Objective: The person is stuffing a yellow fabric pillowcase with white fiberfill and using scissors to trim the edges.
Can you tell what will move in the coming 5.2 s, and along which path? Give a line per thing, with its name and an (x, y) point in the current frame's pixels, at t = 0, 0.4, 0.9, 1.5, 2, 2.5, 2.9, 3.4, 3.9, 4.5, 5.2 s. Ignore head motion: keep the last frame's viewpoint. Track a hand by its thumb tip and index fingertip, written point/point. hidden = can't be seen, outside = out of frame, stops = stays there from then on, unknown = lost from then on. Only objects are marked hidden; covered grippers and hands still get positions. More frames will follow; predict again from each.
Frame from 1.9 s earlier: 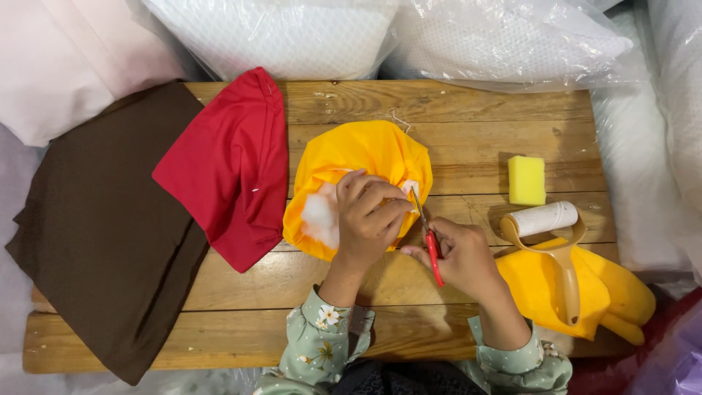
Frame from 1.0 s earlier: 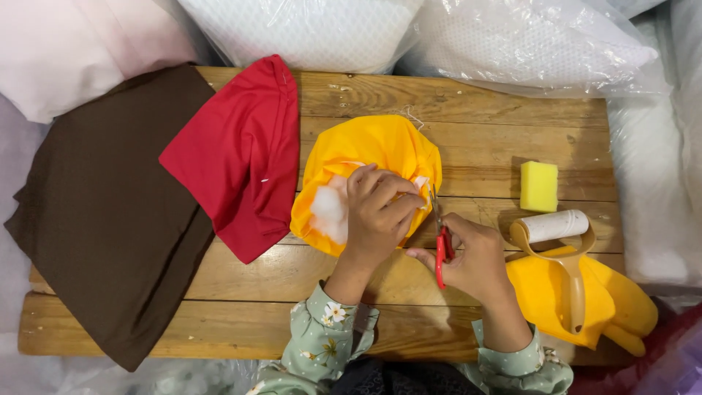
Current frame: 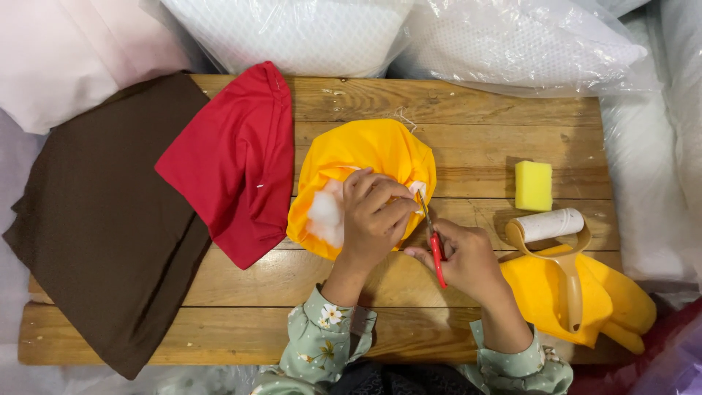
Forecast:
red-handled scissors: (433, 238) (442, 245) (467, 230) (525, 213) (474, 229) (507, 212) (501, 211) (478, 227) (490, 216) (513, 211) (466, 236)
left hand: (411, 192)/(416, 210) (406, 192)/(413, 209) (422, 202)/(424, 220) (417, 202)/(420, 220) (424, 202)/(424, 221) (419, 201)/(421, 221) (420, 200)/(421, 218) (428, 205)/(426, 224) (431, 205)/(429, 223) (421, 199)/(414, 204) (424, 198)/(418, 201)
right hand: (412, 252)/(433, 248) (411, 271)/(430, 249) (431, 222)/(452, 221) (491, 206)/(507, 208) (435, 221)/(456, 221) (473, 207)/(488, 210) (468, 206)/(484, 204) (441, 217)/(458, 218) (450, 215)/(468, 213) (471, 209)/(490, 210) (464, 239)/(473, 232)

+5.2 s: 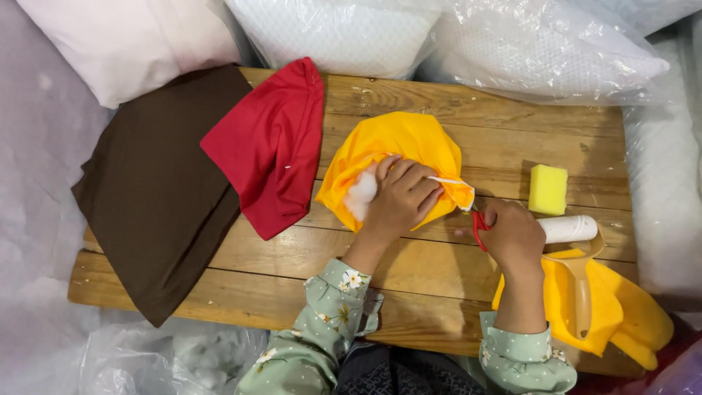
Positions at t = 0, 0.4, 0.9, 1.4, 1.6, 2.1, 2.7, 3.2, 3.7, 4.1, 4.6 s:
yellow stuffed pillowcase: (392, 169) (380, 158) (383, 159) (384, 159) (386, 160) (395, 163) (426, 172) (449, 177) (462, 173) (461, 172) (448, 168)
red-handled scissors: (478, 222) (492, 203) (435, 228) (494, 192) (512, 220) stops
left hand: (440, 185)/(435, 187) (419, 169)/(415, 170) (422, 167)/(417, 170) (424, 168)/(418, 172) (430, 172)/(423, 175) (444, 189)/(442, 189) (395, 204)/(387, 192) (378, 176)/(385, 171) (410, 188)/(418, 181) (405, 186)/(409, 178) (374, 165)/(362, 168)
right hand: (478, 234)/(487, 227) (471, 222)/(492, 220) (429, 256)/(438, 243) (483, 210)/(489, 206) (490, 184)/(496, 178) (458, 210)/(451, 185) (488, 199)/(502, 205) (512, 187)/(529, 194) (521, 186)/(530, 191) (514, 190)/(523, 190) (528, 196)/(544, 202)

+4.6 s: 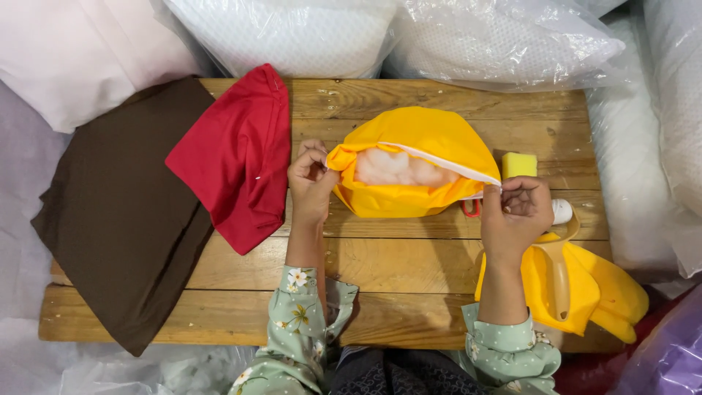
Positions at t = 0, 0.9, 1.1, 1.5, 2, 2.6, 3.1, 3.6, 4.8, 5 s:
yellow stuffed pillowcase: (414, 162) (421, 177) (409, 187) (401, 291) (392, 193) (376, 206) (378, 205) (377, 215) (380, 220) (379, 222)
left hand: (341, 166)/(329, 170) (360, 195)/(366, 179) (329, 225)/(362, 217) (323, 260)/(317, 222) (290, 237)/(284, 241) (412, 312)/(395, 292) (399, 305)/(399, 299) (400, 316)/(393, 314) (391, 321)/(387, 326) (391, 327)/(387, 333)
right hand: (493, 183)/(508, 188) (501, 197)/(501, 162) (502, 212)/(491, 177) (503, 237)/(495, 240) (464, 262)/(465, 266) (408, 297)/(413, 297) (407, 305)/(404, 303) (407, 306)/(401, 307) (405, 316)/(401, 317) (403, 317)/(400, 317)

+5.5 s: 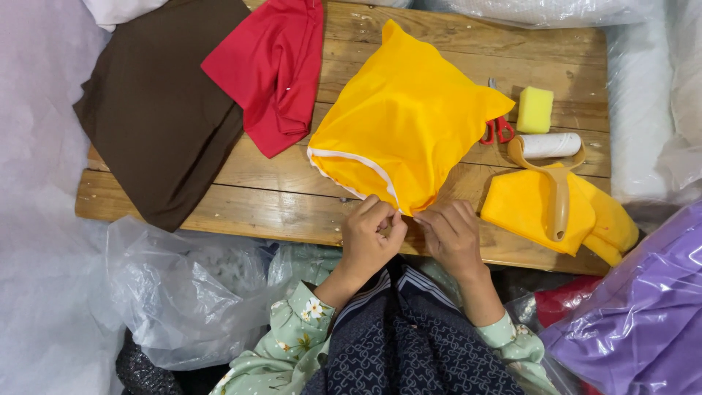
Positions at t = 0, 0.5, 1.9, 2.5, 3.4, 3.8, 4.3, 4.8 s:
yellow stuffed pillowcase: (406, 118) (406, 125) (397, 162) (398, 142) (411, 111) (411, 112) (394, 74) (395, 89)
left hand: (395, 213)/(392, 224) (390, 210)/(391, 220) (365, 106)/(322, 91) (383, 89)/(373, 82) (396, 114)/(369, 67) (380, 114)/(364, 71) (293, 56)/(282, 34) (382, 96)/(377, 66)
right hand: (418, 213)/(416, 214) (434, 215)/(430, 217) (439, 135)/(470, 110) (424, 115)/(453, 86) (425, 110)/(487, 52) (434, 114)/(487, 62) (394, 139)/(384, 124) (380, 91)/(387, 66)

